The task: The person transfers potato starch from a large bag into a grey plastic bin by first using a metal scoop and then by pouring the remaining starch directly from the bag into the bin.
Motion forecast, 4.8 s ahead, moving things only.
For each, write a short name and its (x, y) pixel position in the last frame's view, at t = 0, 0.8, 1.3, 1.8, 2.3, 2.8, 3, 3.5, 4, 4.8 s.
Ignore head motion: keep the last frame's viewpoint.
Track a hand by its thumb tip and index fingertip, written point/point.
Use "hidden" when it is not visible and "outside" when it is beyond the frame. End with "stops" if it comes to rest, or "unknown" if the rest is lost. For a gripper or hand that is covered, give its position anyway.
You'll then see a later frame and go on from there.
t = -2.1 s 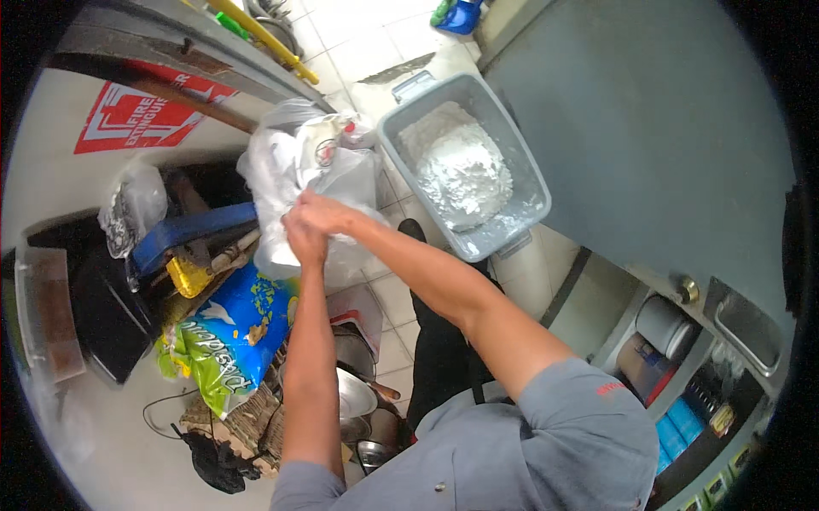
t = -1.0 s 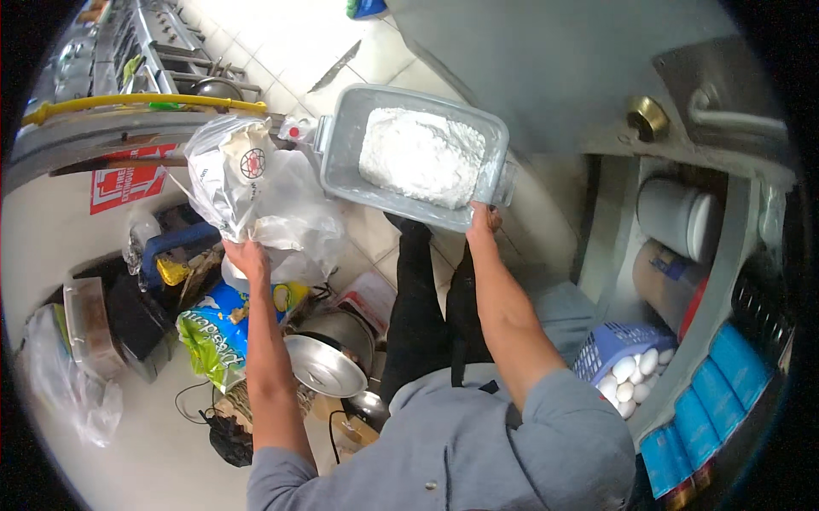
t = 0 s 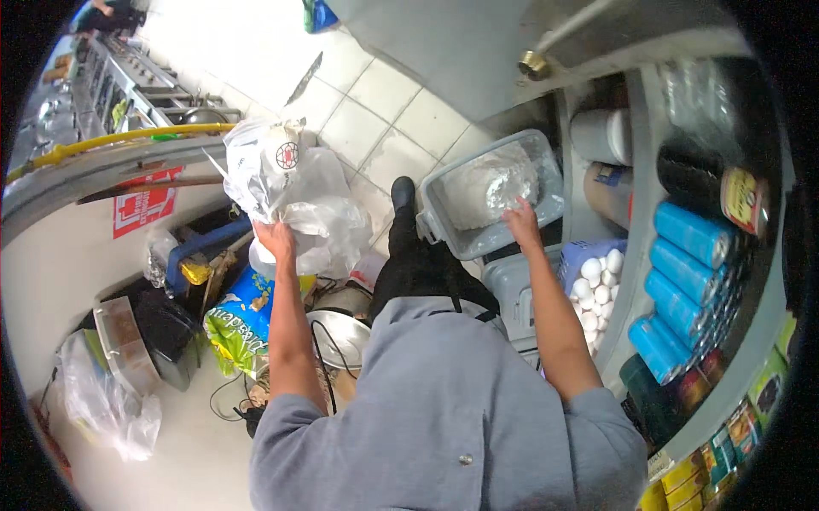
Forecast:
white starch bag with clear plastic liner: (292, 194) (300, 92) (281, 77) (281, 70) (288, 82) (266, 97) (258, 106) (285, 138) (246, 152) (372, 63)
grey plastic bin of starch: (493, 194) (519, 195) stops
steel kitchen knife: (227, 181) (293, 50) (268, 51) (264, 46) (256, 55) (246, 67) (239, 75) (282, 104) (277, 101) hidden
left hand: (276, 217)/(268, 210) (275, 87)/(272, 76) (253, 76)/(249, 69) (249, 74)/(245, 65) (253, 80)/(249, 69) (223, 101)/(219, 81) (215, 119)/(210, 91) (253, 144)/(247, 125) (261, 159)/(253, 135) (344, 50)/(356, 44)
right hand: (505, 212)/(516, 199) (540, 278)/(542, 275) (459, 290)/(459, 288) (439, 296)/(438, 292) (456, 279)/(454, 276) (509, 282)/(514, 290) (515, 283)/(523, 292) (523, 244)/(534, 241) (505, 166)/(509, 154) (346, 297)/(348, 297)

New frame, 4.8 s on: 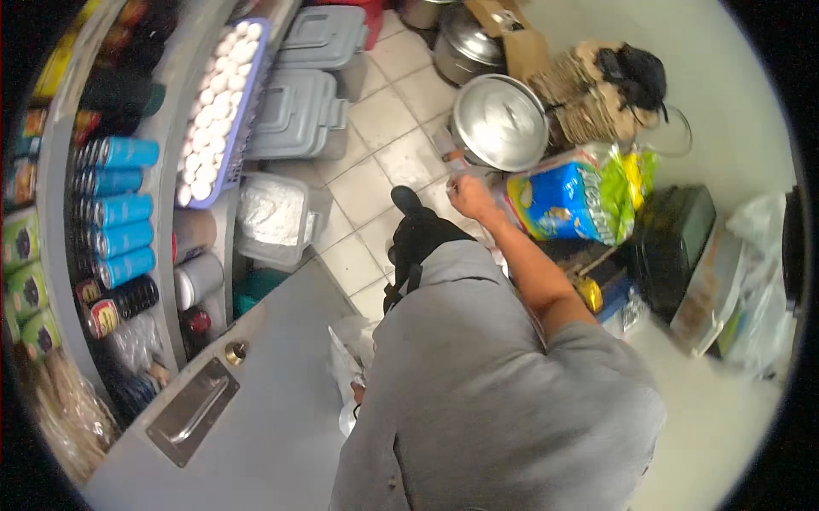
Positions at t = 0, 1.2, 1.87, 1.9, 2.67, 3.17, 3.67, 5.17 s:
white starch bag with clear plastic liner: (353, 358) (331, 324) (356, 322) (356, 323) (415, 342) (385, 365) (387, 362) (393, 415)
metal scoop: (632, 310) (615, 291) (280, 200) (281, 198) (277, 233) hidden hidden hidden
steel kitchen knife: hidden (299, 287) (340, 308) (341, 309) (371, 351) (362, 398) (405, 388) (371, 439)
left hand: (367, 378)/(358, 377) (326, 317)/(317, 313) (372, 330)/(360, 331) (375, 331)/(363, 332) (409, 318)/(411, 336) (380, 349)/(388, 372) (376, 340)/(398, 354) (388, 399)/(395, 414)
right hand: (449, 188)/(450, 184) (604, 295)/(607, 299) (287, 192)/(281, 185) (284, 193)/(279, 185) (272, 210)/(271, 200) (287, 288)/(287, 285) (342, 317)/(344, 317) (362, 390)/(364, 384)

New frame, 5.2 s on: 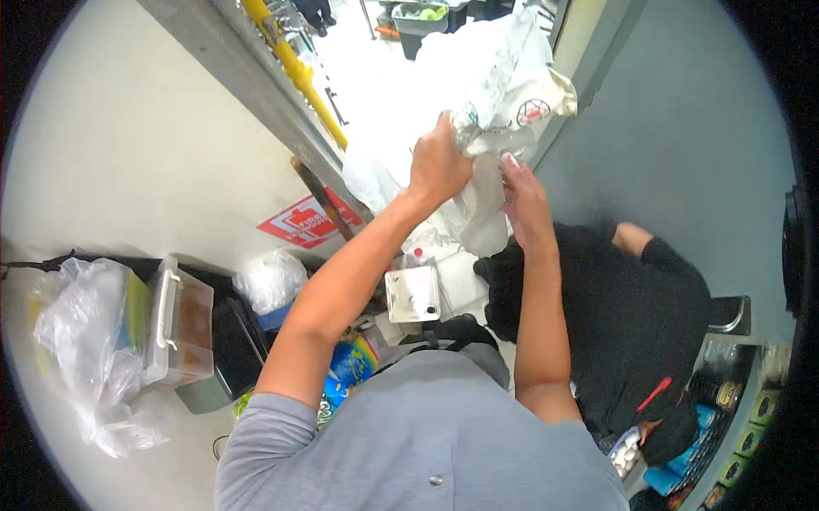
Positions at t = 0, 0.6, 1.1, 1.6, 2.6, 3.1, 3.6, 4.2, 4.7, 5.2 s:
white starch bag with clear plastic liner: (461, 115) (458, 75) (423, 65) (438, 38) outside outside outside (462, 24) outside (453, 21)
steel kitchen knife: (496, 79) (514, 85) (452, 60) (374, 53) (339, 71) (353, 32) (390, 16) outside (389, 10) outside
left hand: (467, 146)/(457, 120) (460, 113)/(467, 93) (451, 84)/(435, 79) (388, 46)/(384, 54) (353, 70)/(350, 80) (367, 33)/(366, 39) (402, 15)/(404, 20) outside/(414, 1) (399, 10)/(399, 15) outside
right hand: (507, 161)/(500, 162) (479, 95)/(471, 92) (448, 83)/(445, 81) (458, 44)/(457, 45) outside outside outside (454, 30)/(455, 31) outside (446, 21)/(447, 19)

